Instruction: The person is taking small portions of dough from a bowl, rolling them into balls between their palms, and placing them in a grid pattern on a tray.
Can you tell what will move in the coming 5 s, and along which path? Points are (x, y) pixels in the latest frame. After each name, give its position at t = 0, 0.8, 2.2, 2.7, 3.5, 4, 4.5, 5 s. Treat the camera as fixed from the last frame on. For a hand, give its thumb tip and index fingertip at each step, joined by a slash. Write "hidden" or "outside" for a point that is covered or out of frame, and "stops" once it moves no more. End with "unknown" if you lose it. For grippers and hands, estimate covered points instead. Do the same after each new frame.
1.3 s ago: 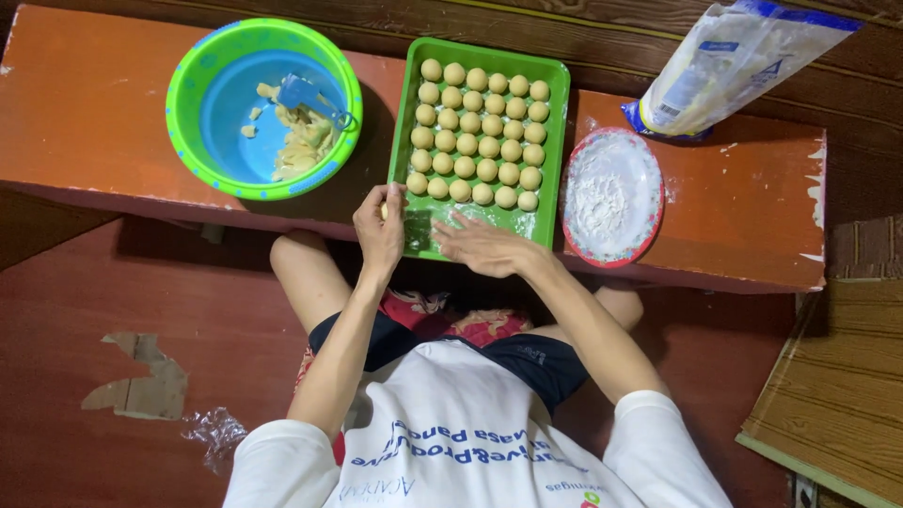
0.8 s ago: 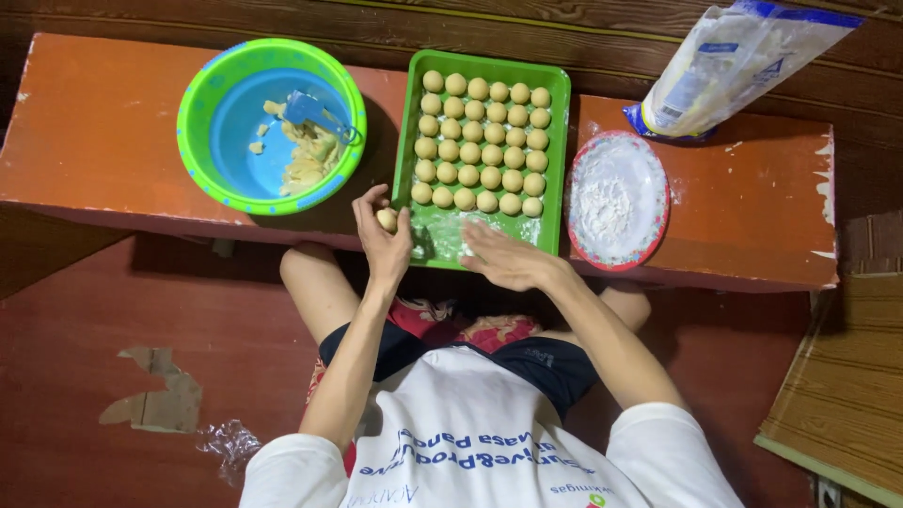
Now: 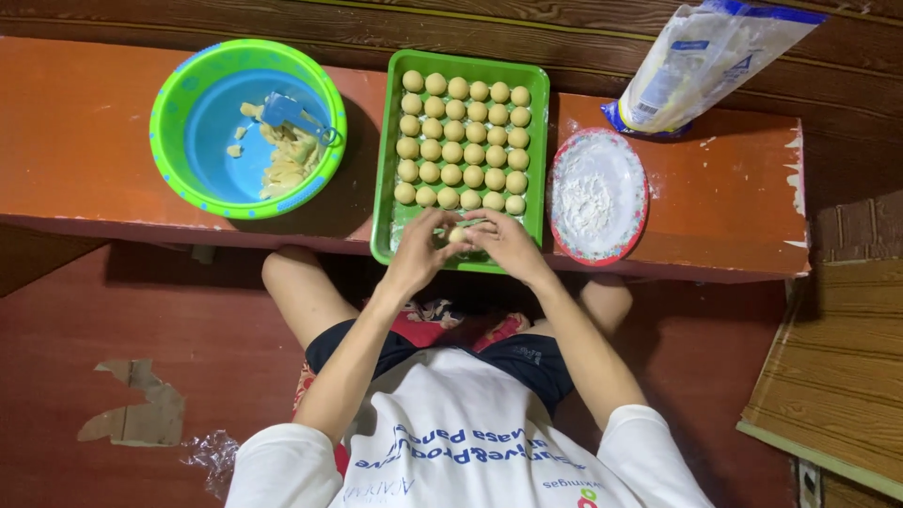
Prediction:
left hand: (470, 250)/(464, 221) (427, 227)/(426, 221) (424, 220)/(421, 218) stops
right hand: (468, 235)/(461, 213) (460, 239)/(470, 196) (452, 235)/(465, 222) (455, 245)/(463, 201) (443, 243)/(449, 193) (441, 235)/(444, 181) (448, 233)/(453, 176) (452, 231)/(461, 172)

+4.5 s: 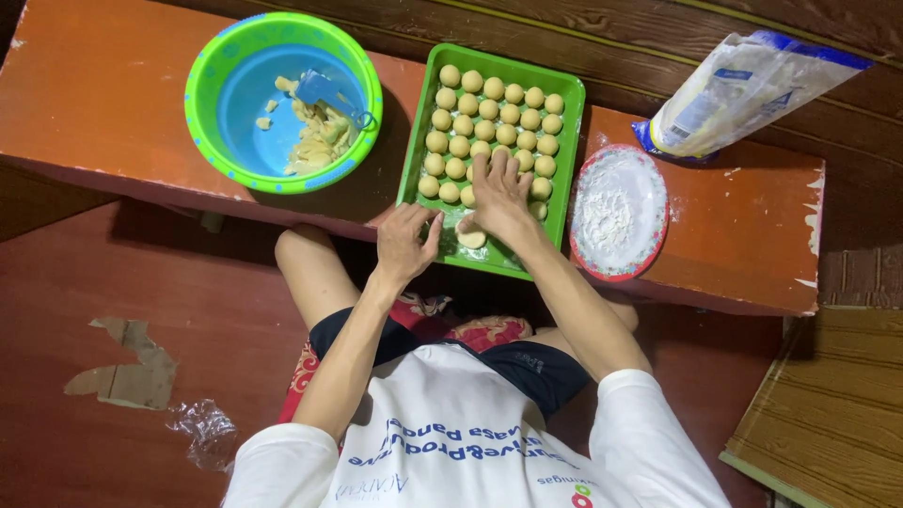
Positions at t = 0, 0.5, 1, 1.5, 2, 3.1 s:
left hand: (442, 217)/(440, 218) (441, 217)/(441, 218) (442, 218)/(441, 221) (442, 218)/(440, 219) (441, 218)/(440, 219) (478, 230)/(472, 228)
right hand: (466, 231)/(478, 176) (470, 230)/(487, 173) (473, 238)/(497, 183) (467, 248)/(478, 194) (458, 234)/(467, 184) (470, 245)/(476, 214)

